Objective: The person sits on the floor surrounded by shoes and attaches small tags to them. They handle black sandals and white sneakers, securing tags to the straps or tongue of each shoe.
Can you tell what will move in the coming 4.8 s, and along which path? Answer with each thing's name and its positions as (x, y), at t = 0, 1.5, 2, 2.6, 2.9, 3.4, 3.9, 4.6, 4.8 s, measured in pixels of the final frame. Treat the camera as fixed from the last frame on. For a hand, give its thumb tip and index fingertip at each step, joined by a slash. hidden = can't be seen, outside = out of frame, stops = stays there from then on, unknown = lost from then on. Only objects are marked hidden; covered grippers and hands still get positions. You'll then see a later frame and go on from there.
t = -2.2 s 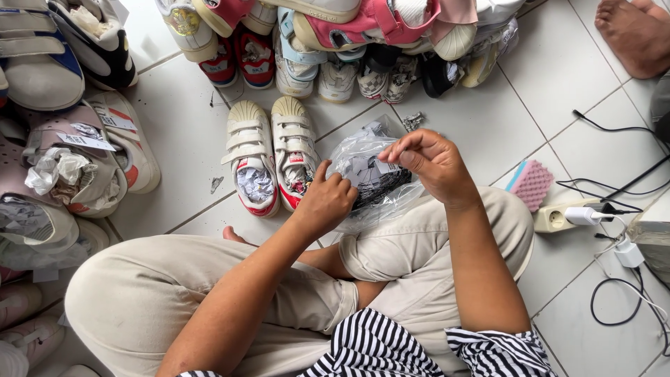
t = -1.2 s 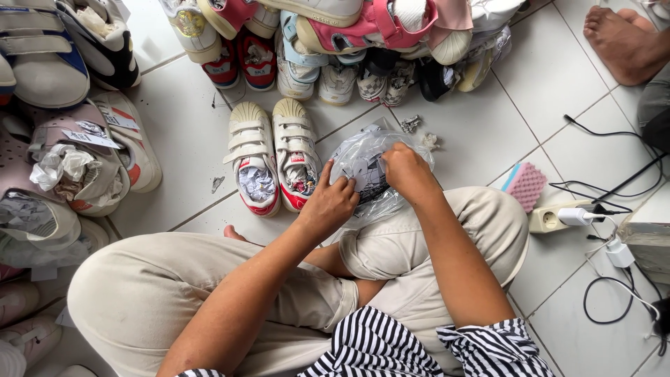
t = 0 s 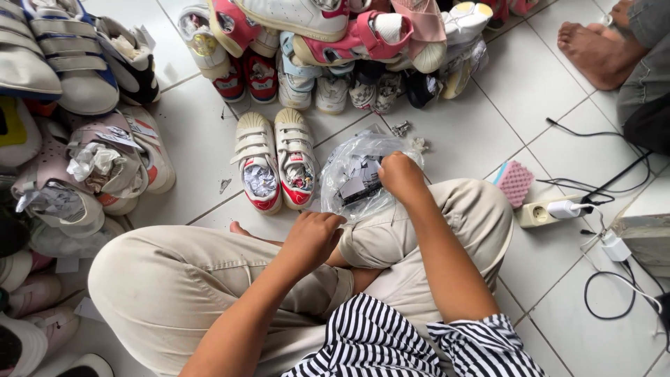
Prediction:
clear plastic bag of tags and black fasteners: (366, 176) (380, 172) stops
small white printed paper tag: (364, 170) (344, 184) (322, 171) (343, 188) (351, 193) (355, 185) (356, 184) (345, 198) (340, 193)
thin black tag fastener string: hidden hidden (374, 178) (351, 171) (351, 176) (350, 174) (354, 176) (354, 173) (318, 169)
left hand: (339, 232)/(343, 223) (341, 166)/(352, 161) (319, 158)/(329, 150) (340, 175)/(349, 163) (352, 184)/(353, 163) (353, 182)/(347, 171) (357, 184)/(356, 178) (343, 188)/(341, 185) (329, 187)/(329, 187)
right hand: (381, 172)/(384, 175) (360, 182)/(360, 182) (375, 177)/(374, 174) (353, 173)/(347, 170) (358, 166)/(351, 172) (357, 171)/(355, 175) (358, 170)/(356, 173) (367, 144)/(364, 147) (321, 155)/(319, 159)

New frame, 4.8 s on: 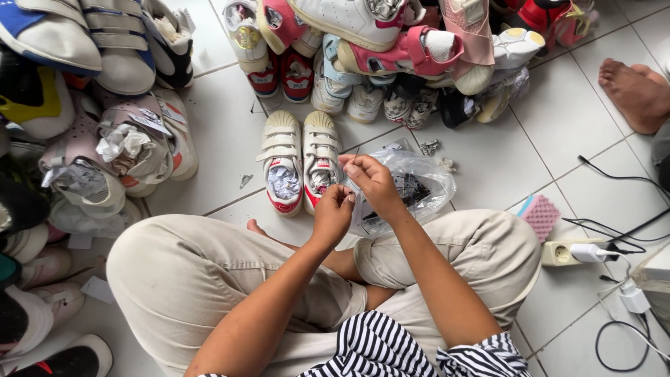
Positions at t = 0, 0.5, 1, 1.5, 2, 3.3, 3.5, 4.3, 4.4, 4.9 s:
cream shell-toe velcro sneaker with red heel (right shoe): (321, 161) (321, 161) (321, 161) (323, 155) (323, 156) (316, 183) (316, 182) stops
small white printed paper tag: (362, 205) (350, 191) (340, 178) (331, 167) (334, 170) hidden hidden (322, 186) (321, 184) (313, 186)
thin black tag fastener string: (343, 178) (351, 177) (329, 159) (314, 143) (317, 144) (319, 166) (317, 169) (311, 169) (310, 167) (302, 168)
left hand: (351, 196)/(351, 197) (356, 187)/(355, 183) (328, 164)/(326, 164) (311, 158)/(301, 146) (313, 157)/(308, 150) (325, 189)/(318, 193) (318, 184)/(313, 186) (304, 177)/(302, 178) (303, 176)/(301, 178) (296, 177)/(295, 179)
right hand: (350, 165)/(347, 169) (353, 170)/(349, 168) (337, 154)/(335, 152) (335, 142)/(325, 140) (337, 145)/(326, 143) (332, 159)/(331, 160) (329, 160)/(328, 162) (313, 161)/(308, 153) (313, 161)/(306, 154) (304, 170)/(304, 160)

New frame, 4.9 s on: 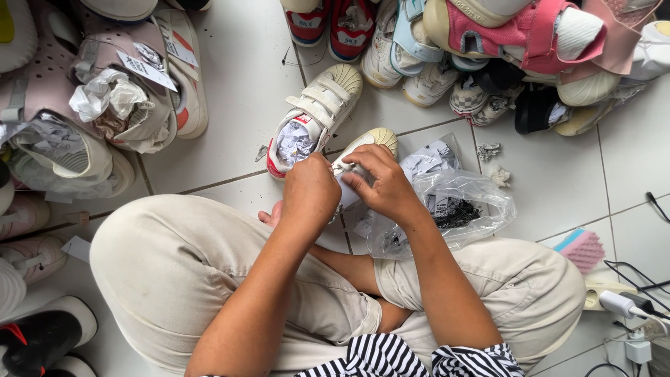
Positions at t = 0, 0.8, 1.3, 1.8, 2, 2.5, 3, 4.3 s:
small white printed paper tag: (348, 194) hidden hidden hidden hidden (364, 171) stops
thin black tag fastener string: (338, 168) hidden hidden (344, 153) (355, 150) (360, 150) stops
left hand: (328, 175)/(325, 176) (338, 166)/(335, 172) (333, 161)/(331, 167) (331, 152)/(336, 149) (352, 163)/(352, 153) (355, 150)/(359, 153) (359, 153)/(359, 155) (361, 156)/(363, 158)
right hand: (342, 175)/(343, 162) (345, 164)/(343, 163) (341, 167)/(342, 163) (353, 158)/(353, 159) (358, 154)/(358, 154) (368, 148)/(367, 143) (368, 148)/(372, 139) (372, 148)/(368, 152)

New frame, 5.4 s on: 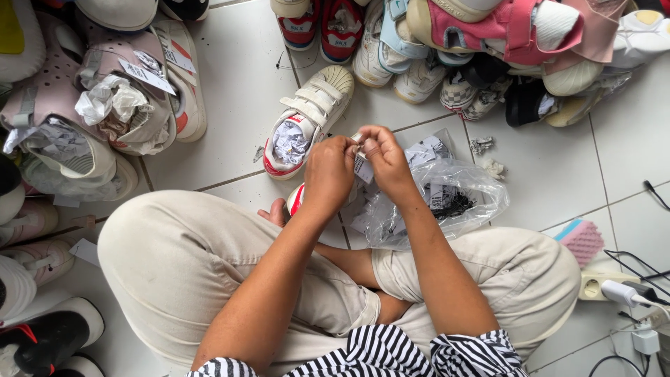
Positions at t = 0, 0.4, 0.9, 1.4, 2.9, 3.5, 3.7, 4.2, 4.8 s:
cream shell-toe velcro sneaker with red heel (left shoe): (308, 120) (306, 126) (308, 127) (303, 149) outside hidden hidden hidden hidden
cream shell-toe velcro sneaker with red heel (right shoe): (348, 176) (338, 184) (336, 183) (337, 188) outside hidden hidden hidden hidden
white velcro sneaker with magenta heel (left shoe): (466, 6) (466, 6) (466, 6) (466, 6) (466, 6) (466, 6) (466, 6) outside outside
clear plastic bag of tags and black fasteners: (438, 199) (438, 199) (438, 199) (438, 199) (438, 199) (431, 210) (433, 213) (441, 220) (441, 220)
small white printed paper tag: (363, 168) (351, 166) (335, 159) (340, 168) outside hidden hidden hidden hidden
left hand: (349, 147)/(350, 147) (293, 154)/(278, 136) (293, 170)/(276, 144) (304, 184)/(281, 168) outside (406, 229)/(420, 207) (413, 207)/(421, 183) outside outside
right hand: (372, 139)/(365, 132) (362, 180)/(359, 161) (371, 171)/(379, 155) (317, 220)/(348, 200) outside (454, 203)/(455, 186) (438, 197)/(436, 184) outside outside

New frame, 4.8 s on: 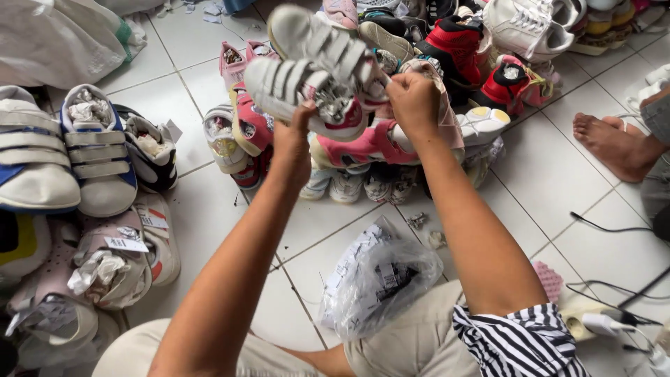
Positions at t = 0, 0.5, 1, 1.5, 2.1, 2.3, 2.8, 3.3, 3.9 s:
white velcro sneaker with magenta heel (left shoe): (304, 97) (278, 254) (276, 262) stops
white velcro sneaker with magenta heel (right shoe): (330, 54) (316, 222) (315, 251) stops
left hand: (315, 101)/(295, 99) (277, 279)/(267, 233) (284, 278)/(270, 252) (277, 267)/(273, 241) (353, 310)/(342, 289) (348, 313)/(337, 295) (342, 312)/(340, 295) (351, 287)/(348, 283) (353, 291)/(348, 285)
right hand: (391, 87)/(389, 92) (334, 282)/(346, 273) (319, 283)/(336, 284) (370, 291)/(362, 286) (379, 304)/(390, 265) (372, 303)/(375, 261) (375, 267)/(381, 265) (395, 276)/(386, 273) (385, 276)/(383, 271)

